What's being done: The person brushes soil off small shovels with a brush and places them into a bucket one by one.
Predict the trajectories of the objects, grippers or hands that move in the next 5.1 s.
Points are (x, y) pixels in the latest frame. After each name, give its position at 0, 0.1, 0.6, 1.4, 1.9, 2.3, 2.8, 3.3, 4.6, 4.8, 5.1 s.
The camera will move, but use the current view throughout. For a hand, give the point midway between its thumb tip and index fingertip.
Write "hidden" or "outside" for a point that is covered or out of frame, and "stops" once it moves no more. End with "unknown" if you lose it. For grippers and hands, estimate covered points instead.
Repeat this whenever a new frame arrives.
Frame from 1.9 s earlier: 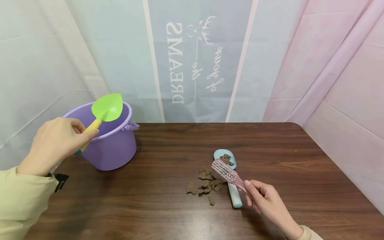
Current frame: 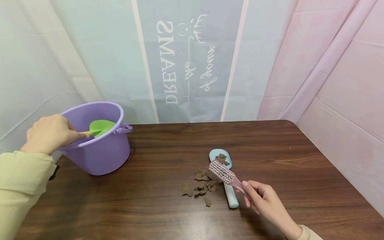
green shovel with yellow handle: (92, 133) (93, 134) (93, 136) (84, 141) stops
light blue shovel: (227, 185) (227, 185) (227, 185) (227, 185) (227, 185) (227, 185) (227, 185) (227, 185) (224, 173) (223, 173) (218, 175)
pink scrub brush: (230, 178) (231, 178) (230, 177) (229, 177) (230, 177) (232, 176) (235, 175) (238, 174) (241, 172) stops
left hand: (82, 138) (83, 138) (82, 140) (84, 131) (126, 132) (167, 156) (196, 177) (215, 187) (229, 192) (226, 188) (219, 189)
right hand: (248, 193) (248, 192) (247, 192) (246, 191) (247, 191) (250, 191) (253, 190) (255, 189) (259, 188) stops

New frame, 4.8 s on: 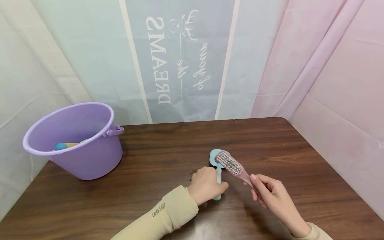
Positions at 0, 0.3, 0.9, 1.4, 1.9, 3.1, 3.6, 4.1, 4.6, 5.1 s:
light blue shovel: (219, 174) (214, 176) (203, 185) (191, 193) (182, 200) (183, 203) (185, 208) (183, 206) (186, 207) (187, 210)
pink scrub brush: (238, 171) (238, 170) (237, 170) (223, 177) (207, 191) (211, 183) (219, 174) (215, 180) (204, 196) (212, 186)
left hand: (222, 188) (216, 190) (197, 206) (181, 219) (175, 227) (175, 235) (172, 238) (172, 237) (175, 237) outside
right hand: (256, 185) (256, 185) (255, 184) (243, 192) (225, 199) (224, 192) (233, 184) (229, 190) (220, 206) (224, 197)

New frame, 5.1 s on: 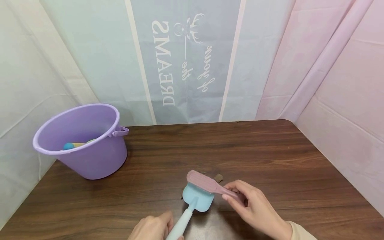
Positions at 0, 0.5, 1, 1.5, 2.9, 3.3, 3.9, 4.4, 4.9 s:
light blue shovel: (190, 209) (190, 210) (189, 208) (188, 209) (188, 204) (188, 194) (192, 188) (192, 196) (192, 204)
pink scrub brush: (215, 187) (221, 177) (217, 181) (205, 201) (224, 172) (219, 188) (210, 195) (221, 183) (223, 172)
left hand: outside outside (176, 239) (177, 237) (176, 237) (179, 227) (184, 221) (182, 229) (181, 236)
right hand: (227, 198) (234, 188) (231, 193) (221, 210) (240, 185) (236, 198) (227, 205) (232, 193) (237, 183)

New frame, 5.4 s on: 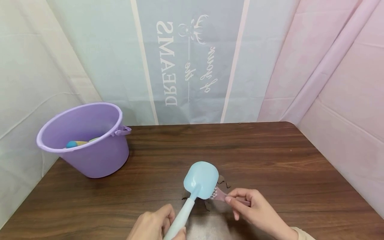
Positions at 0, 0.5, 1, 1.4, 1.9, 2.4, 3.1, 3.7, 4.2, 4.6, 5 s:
light blue shovel: (193, 197) (192, 197) (192, 203) (192, 205) (175, 190) (165, 176) (145, 161) (127, 151) (113, 142) (103, 137) (98, 133)
pink scrub brush: (217, 194) (216, 196) (223, 179) (226, 175) (228, 176) (228, 180) (230, 185) (229, 189) stops
left hand: (182, 231) (182, 230) (179, 235) (179, 238) (165, 223) (155, 210) (136, 193) (121, 181) (108, 172) (96, 166) (87, 160)
right hand: (230, 204) (230, 206) (235, 191) (240, 186) (241, 189) (243, 193) (244, 198) (244, 201) (243, 201) stops

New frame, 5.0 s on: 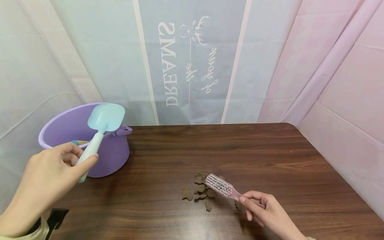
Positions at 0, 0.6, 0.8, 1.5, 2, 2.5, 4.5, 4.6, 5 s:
light blue shovel: (100, 133) (95, 129) (92, 127) (87, 126) (87, 130) (87, 135) hidden hidden (87, 141)
left hand: (89, 161) (81, 151) (79, 148) (73, 140) (77, 140) (75, 141) unknown

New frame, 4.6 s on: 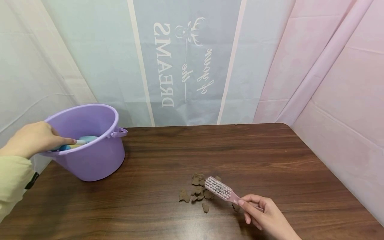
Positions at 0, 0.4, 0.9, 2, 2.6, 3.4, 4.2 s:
light blue shovel: hidden (81, 143) (67, 145) stops
pink scrub brush: (228, 194) (229, 195) (229, 194) (231, 193) (234, 191) (249, 183) (251, 185)
right hand: (243, 208) (244, 208) (243, 207) (246, 207) (249, 205) (261, 196) (260, 198)

